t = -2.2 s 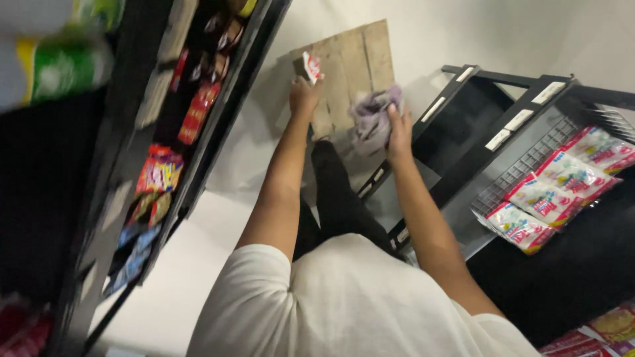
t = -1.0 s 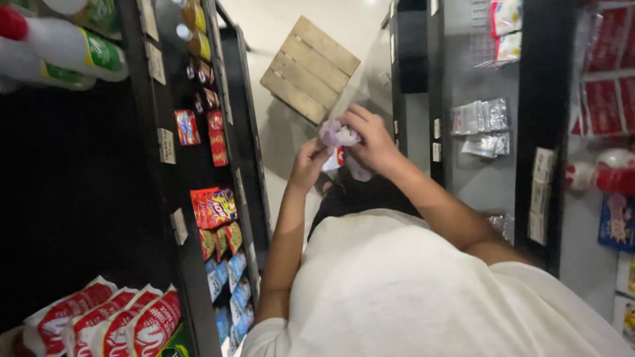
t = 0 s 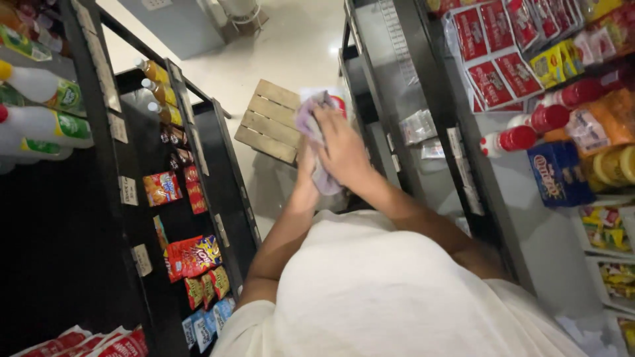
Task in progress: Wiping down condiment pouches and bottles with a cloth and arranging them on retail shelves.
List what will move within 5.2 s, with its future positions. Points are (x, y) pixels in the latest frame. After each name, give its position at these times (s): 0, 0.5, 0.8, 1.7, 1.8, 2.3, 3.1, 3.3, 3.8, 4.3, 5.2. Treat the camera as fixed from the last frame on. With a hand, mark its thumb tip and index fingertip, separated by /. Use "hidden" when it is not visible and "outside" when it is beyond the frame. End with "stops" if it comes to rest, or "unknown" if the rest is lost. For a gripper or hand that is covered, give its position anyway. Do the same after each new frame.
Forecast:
purple cleaning cloth: (317, 134) (333, 127) (341, 117) (352, 145) (350, 122) (368, 138) (177, 279) (169, 294) (128, 339) (52, 289) (48, 267)
red and white sauce pouch: (332, 102) (343, 105) (335, 108) (314, 119) (327, 110) (304, 148) (141, 262) (147, 303) (74, 339) outside outside
left hand: (334, 132)/(345, 130) (338, 129)/(337, 115) (337, 124)/(340, 111) (308, 119)/(306, 116) (329, 131)/(336, 125) (281, 152)/(297, 137) (115, 300)/(100, 273) (120, 343)/(110, 311) outside outside outside
right hand: (315, 143)/(316, 107) (323, 140)/(327, 113) (339, 96)/(339, 75) (355, 124)/(361, 110) (350, 121)/(360, 102) (388, 120)/(373, 95) (201, 299)/(171, 276) (185, 302)/(159, 294) outside outside outside

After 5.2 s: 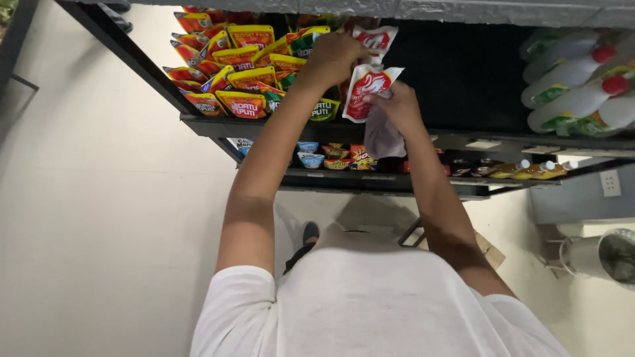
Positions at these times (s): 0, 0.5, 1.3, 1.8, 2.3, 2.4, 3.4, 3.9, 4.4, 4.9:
purple cleaning cloth: (383, 134) (381, 138) (377, 145) (438, 118) (413, 108) (424, 113) (463, 93) stops
red and white sauce pouch: (368, 92) (361, 93) (360, 109) (368, 103) stops
left hand: (345, 62)/(364, 56) (355, 65)/(366, 56) (346, 86)/(346, 88) (408, 137)/(422, 115) (408, 129)/(400, 124) (426, 131)/(425, 119) outside outside outside outside
right hand: (368, 101)/(372, 90) (361, 119)/(363, 95) (364, 119)/(369, 105) (448, 114)/(484, 99) (408, 132)/(409, 114) (428, 123)/(429, 106) outside outside outside outside

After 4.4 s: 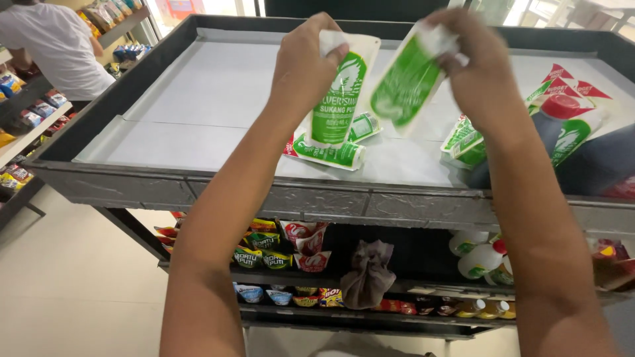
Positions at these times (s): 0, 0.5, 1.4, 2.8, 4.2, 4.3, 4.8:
green and white vinegar pouch: (339, 91) (338, 91) (308, 73) (295, 129) (308, 120) (311, 124) (315, 139)
green and white vinegar pouch: (409, 77) (375, 102) hidden hidden hidden hidden hidden
green vinegar pouch with red corner: (323, 151) (323, 151) (323, 151) (352, 149) (354, 121) (358, 123) (346, 135)
left hand: (341, 49)/(337, 37) (345, 66)/(356, 61) (291, 36)/(289, 34) (288, 77)/(291, 73) (322, 80)/(329, 68) (324, 83)/(333, 71) (346, 104)/(343, 88)
right hand: (444, 55)/(431, 22) (353, 138)/(347, 148) (324, 143)/(332, 128) (325, 149)/(321, 132) (370, 88)/(357, 63) (366, 90)/(360, 66) (355, 92)/(357, 87)

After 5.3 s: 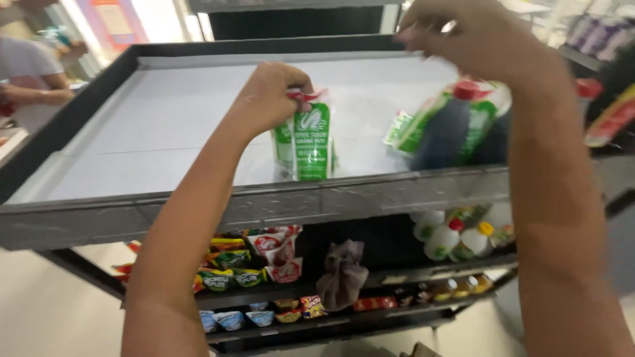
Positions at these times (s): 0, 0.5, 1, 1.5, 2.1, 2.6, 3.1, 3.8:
green and white vinegar pouch: (285, 141) (334, 144) (337, 146) (339, 150) (344, 157) (348, 163) (332, 137) hidden
green vinegar pouch with red corner: (312, 137) (364, 140) (369, 142) (373, 145) (384, 153) (378, 154) (367, 122) outside
bunch of green vinegar pouches: (471, 114) (471, 114) (471, 123) (446, 95) (437, 84) (423, 51) (483, 86) outside
left hand: (301, 108)/(310, 92) (362, 111)/(394, 70) (369, 112)/(391, 73) (377, 115)/(415, 77) (395, 115)/(431, 111) (378, 120)/(399, 119) (353, 79)/(367, 63) (438, 341)/(471, 354)
right hand: (408, 40)/(402, 31) (497, 108)/(451, 61) (461, 110)/(458, 109) (459, 87)/(448, 91) (446, 91)/(435, 82) (469, 31)/(439, 22) (552, 50)/(550, 16) outside

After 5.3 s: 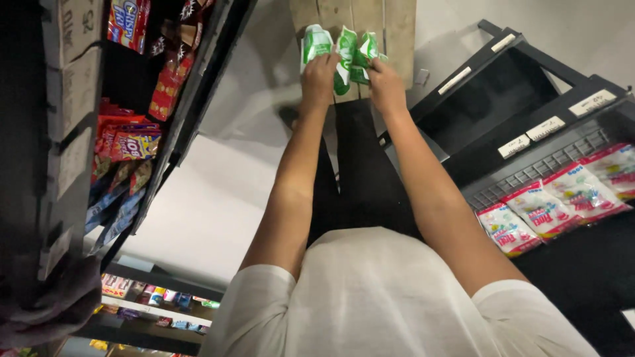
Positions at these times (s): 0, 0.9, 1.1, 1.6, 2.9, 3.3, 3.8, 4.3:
green and white vinegar pouch: (316, 48) (332, 44) (337, 38) (357, 45) (332, 73) hidden hidden hidden
bunch of green vinegar pouches: (359, 55) (378, 51) (385, 45) (401, 47) (363, 111) stops
left hand: (335, 65)/(338, 57) (347, 74)/(347, 62) (351, 77)/(351, 56) (366, 84)/(359, 47) (333, 115)/(327, 97) (201, 219)/(184, 208) outside unknown
right hand: (372, 81)/(369, 77) (372, 92)/(378, 66) (379, 94)/(384, 68) (392, 90)/(399, 65) (378, 107)/(374, 85) (215, 181)/(189, 180) outside unknown

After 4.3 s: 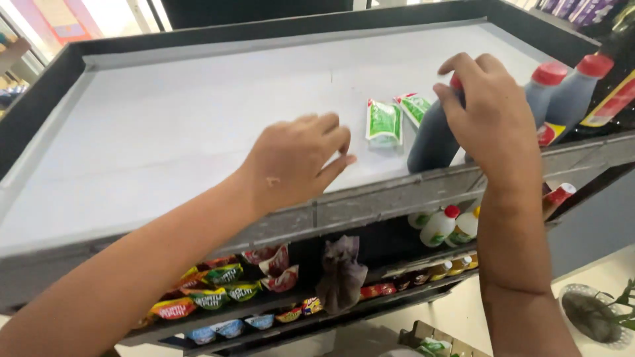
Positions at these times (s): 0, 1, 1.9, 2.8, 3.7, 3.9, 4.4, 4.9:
dark sauce bottle with red cap: (437, 129) (295, 107) (295, 107) (295, 107) (295, 107) (295, 107) hidden hidden
small green vinegar pouch: (384, 123) (368, 108) (359, 107) (379, 96) (462, 313) outside outside outside
small green vinegar pouch: (415, 107) (415, 107) (386, 93) hidden (526, 350) (434, 336) (394, 352) outside
left hand: (352, 150)/(334, 148) (361, 142)/(365, 131) (389, 139)/(382, 131) (410, 137)/(406, 147) (424, 327)/(424, 325) (383, 353)/(401, 354) outside outside
right hand: (441, 88)/(443, 72) (398, 24)/(395, 3) (392, 103)/(405, 104) (413, 120)/(409, 107) outside outside/(442, 338) outside/(399, 345) outside/(338, 341)

